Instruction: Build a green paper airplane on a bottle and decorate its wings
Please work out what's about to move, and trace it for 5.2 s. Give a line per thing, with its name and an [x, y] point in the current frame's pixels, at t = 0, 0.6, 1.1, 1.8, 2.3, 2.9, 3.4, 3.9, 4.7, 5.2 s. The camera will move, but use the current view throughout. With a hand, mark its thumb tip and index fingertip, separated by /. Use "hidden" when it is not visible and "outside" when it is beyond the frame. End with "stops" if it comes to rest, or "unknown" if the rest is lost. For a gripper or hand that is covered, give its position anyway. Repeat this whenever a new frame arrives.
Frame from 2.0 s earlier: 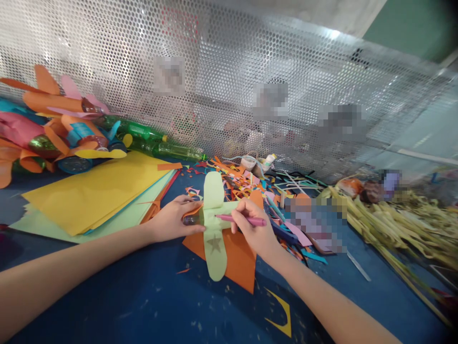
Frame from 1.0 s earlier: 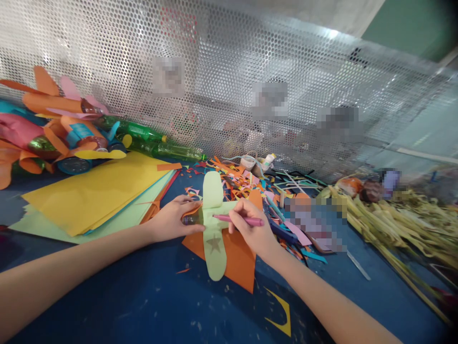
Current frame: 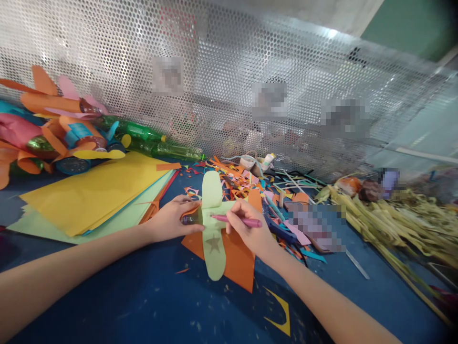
pink pen: [236, 220] [234, 220] [234, 221] [235, 221] [233, 221] [236, 224] [236, 232] stops
right hand: [227, 213]/[233, 222] [226, 214]/[231, 222] [225, 215]/[232, 223] [227, 214]/[233, 224] [224, 216]/[230, 223] [229, 217]/[235, 226] [229, 223]/[234, 233] stops

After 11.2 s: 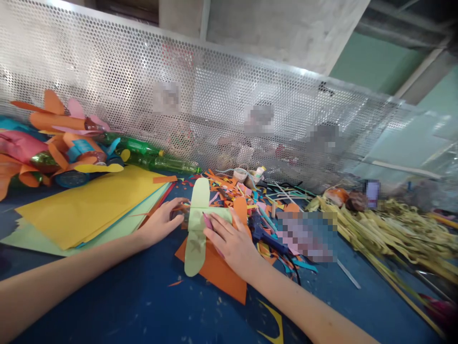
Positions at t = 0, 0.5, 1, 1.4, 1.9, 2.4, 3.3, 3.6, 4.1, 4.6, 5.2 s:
pink pen: [213, 235] [214, 234] [236, 228] [225, 230] [225, 230] [225, 229] [225, 229] [227, 230] stops
left hand: [182, 216]/[191, 203] [184, 209]/[188, 201] [192, 225]/[191, 202] [193, 230]/[192, 206] stops
right hand: [213, 239]/[204, 232] [212, 239]/[204, 231] [228, 222]/[222, 219] [219, 226]/[220, 227] [219, 226]/[218, 232] [219, 227]/[219, 230] [218, 227]/[218, 231] [220, 226]/[222, 232] [219, 225]/[219, 230] [221, 224]/[223, 232] [222, 223]/[224, 232]

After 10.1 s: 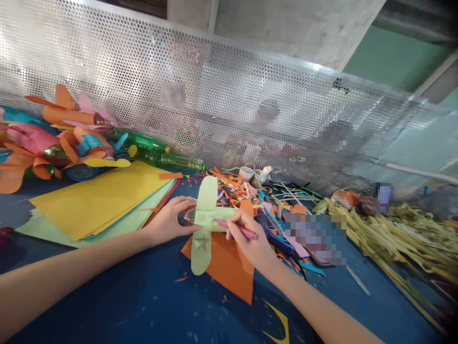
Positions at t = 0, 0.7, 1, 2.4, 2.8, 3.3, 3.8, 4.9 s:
right hand: [229, 222]/[233, 231] [229, 222]/[231, 231] [225, 226]/[226, 231] [225, 226]/[225, 230] [225, 226]/[226, 233] [224, 227]/[223, 231] [225, 226]/[227, 233] [226, 226]/[228, 233]

